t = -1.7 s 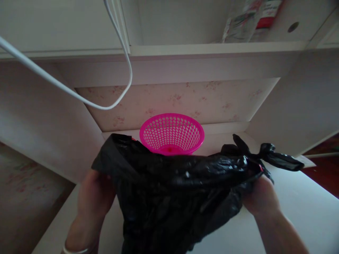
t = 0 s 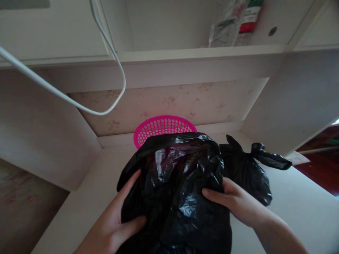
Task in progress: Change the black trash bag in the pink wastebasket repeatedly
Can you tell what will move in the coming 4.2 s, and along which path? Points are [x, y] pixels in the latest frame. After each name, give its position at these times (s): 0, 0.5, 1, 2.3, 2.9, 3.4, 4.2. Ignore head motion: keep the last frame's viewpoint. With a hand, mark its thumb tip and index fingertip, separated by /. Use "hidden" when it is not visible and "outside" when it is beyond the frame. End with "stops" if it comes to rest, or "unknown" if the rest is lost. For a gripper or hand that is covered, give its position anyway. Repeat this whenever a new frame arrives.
open black trash bag: [177, 194] [180, 72] [174, 84] [159, 132] [164, 133] [162, 143] [160, 149]
left hand: [141, 214]/[136, 173] [147, 105]/[127, 69] [152, 116]/[142, 94] [133, 124]/[131, 118] [138, 135]/[134, 130] [117, 134]/[117, 137] [121, 131]/[131, 134]

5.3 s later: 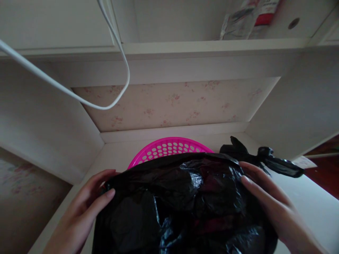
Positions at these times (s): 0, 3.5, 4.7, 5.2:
open black trash bag: [185, 208] [170, 184] [171, 181] [174, 173]
left hand: [112, 185]/[115, 174] [166, 241]/[165, 237] [126, 167]/[134, 165] [182, 219]/[172, 224]
right hand: [239, 176]/[235, 163] outside/[187, 232] [208, 218]/[188, 186] [197, 246]/[194, 223]

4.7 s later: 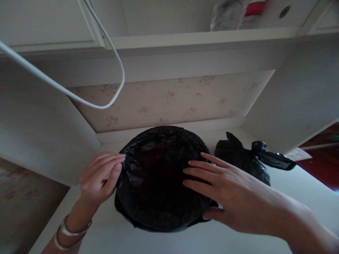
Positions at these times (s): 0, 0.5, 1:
open black trash bag: [164, 178] [167, 171] [163, 194]
left hand: [118, 167]/[125, 164] [173, 216]/[164, 220] [123, 183]/[123, 199]
right hand: [201, 212]/[181, 182] [188, 241]/[187, 219] outside/[183, 223]

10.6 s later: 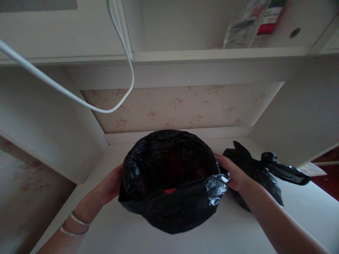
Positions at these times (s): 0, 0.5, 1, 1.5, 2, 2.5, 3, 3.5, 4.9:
open black trash bag: [172, 180] [172, 179] [172, 172] [173, 168] [170, 166] [170, 155] [170, 157] [172, 142] hidden
right hand: [205, 158]/[200, 154] [201, 141]/[200, 137] [200, 130]/[199, 129] [202, 133]/[191, 133] [198, 138]/[187, 140] [213, 122]/[205, 120] [216, 179]/[209, 174] [236, 135]/[240, 126] [100, 196]/[87, 152]

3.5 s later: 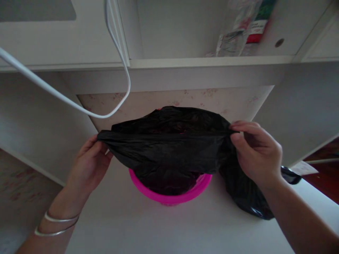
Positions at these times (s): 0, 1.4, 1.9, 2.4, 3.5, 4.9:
open black trash bag: [169, 147] hidden hidden [103, 191] [111, 181] [105, 185]
right hand: [231, 139]/[234, 130] [99, 203]/[85, 159] [231, 186]/[221, 183] [222, 195]/[215, 195] [262, 174]/[291, 161] unknown

